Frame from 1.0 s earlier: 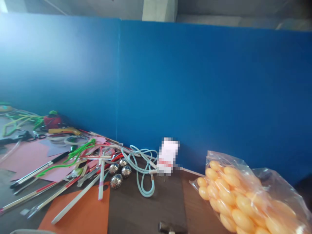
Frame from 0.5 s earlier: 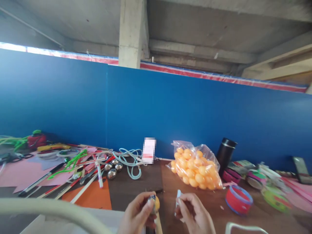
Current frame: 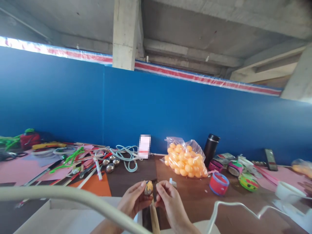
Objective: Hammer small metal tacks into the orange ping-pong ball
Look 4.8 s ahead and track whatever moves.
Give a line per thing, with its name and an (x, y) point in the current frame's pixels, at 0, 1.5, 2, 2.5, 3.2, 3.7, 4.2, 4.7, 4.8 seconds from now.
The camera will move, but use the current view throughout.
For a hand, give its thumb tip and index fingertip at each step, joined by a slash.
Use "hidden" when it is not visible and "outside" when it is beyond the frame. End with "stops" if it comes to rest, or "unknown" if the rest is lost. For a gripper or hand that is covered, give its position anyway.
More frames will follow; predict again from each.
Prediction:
orange ping-pong ball studded with metal tacks: (149, 189) (151, 192) (151, 194) (152, 194) (151, 194) (151, 196) stops
left hand: (147, 183)/(150, 185) (150, 189)/(153, 184) (151, 189)/(153, 186) (151, 190)/(154, 187) (152, 188)/(153, 187) (152, 190)/(154, 188) (152, 190)/(154, 190) stops
right hand: (158, 184)/(158, 190) (158, 190)/(157, 194) (158, 190)/(157, 197) (158, 190)/(158, 199) (160, 190)/(161, 194) (157, 193)/(157, 196) (158, 192)/(158, 197) stops

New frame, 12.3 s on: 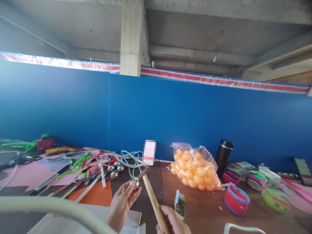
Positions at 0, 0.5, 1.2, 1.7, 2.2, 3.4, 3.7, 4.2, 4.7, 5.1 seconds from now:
orange ping-pong ball studded with metal tacks: (136, 184) (135, 184) (137, 185) (138, 186) (139, 187) (140, 186) (142, 188) (143, 190) (143, 188) (147, 188)
small hammer with wooden handle: hidden hidden (160, 197) (157, 211) (160, 223) stops
left hand: (134, 184)/(134, 184) (134, 184)/(134, 183) (137, 184)/(136, 182) (138, 185)/(138, 183) (140, 185)/(138, 183) (143, 186)/(140, 183) (144, 188)/(141, 183) (145, 190)/(141, 185) (144, 188)/(142, 183) (149, 187)/(146, 183)

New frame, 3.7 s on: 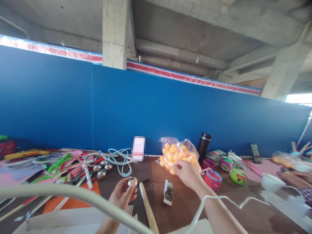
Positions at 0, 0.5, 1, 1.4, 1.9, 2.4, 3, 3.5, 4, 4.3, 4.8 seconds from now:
orange ping-pong ball studded with metal tacks: (133, 183) (134, 184) (134, 182) (138, 182) (146, 182) (156, 187) (156, 185) (155, 185) (155, 186) (154, 186) (157, 190)
left hand: (136, 182)/(131, 179) (136, 184)/(132, 180) (136, 182)/(132, 179) (140, 181)/(137, 178) (148, 179)/(145, 178) (156, 184)/(156, 181) (152, 184)/(156, 181) (152, 185)/(155, 181) (152, 185)/(156, 179) (151, 186)/(156, 179) (155, 189)/(159, 182)
right hand: (177, 167)/(176, 172) (171, 194)/(170, 195) (170, 192)/(169, 194) (171, 191)/(171, 195) (169, 184)/(169, 190) (171, 180)/(170, 184) (170, 182)/(169, 185) (168, 186)/(167, 184) (168, 189)/(166, 186) (167, 189)/(165, 187) (165, 189)/(164, 191)

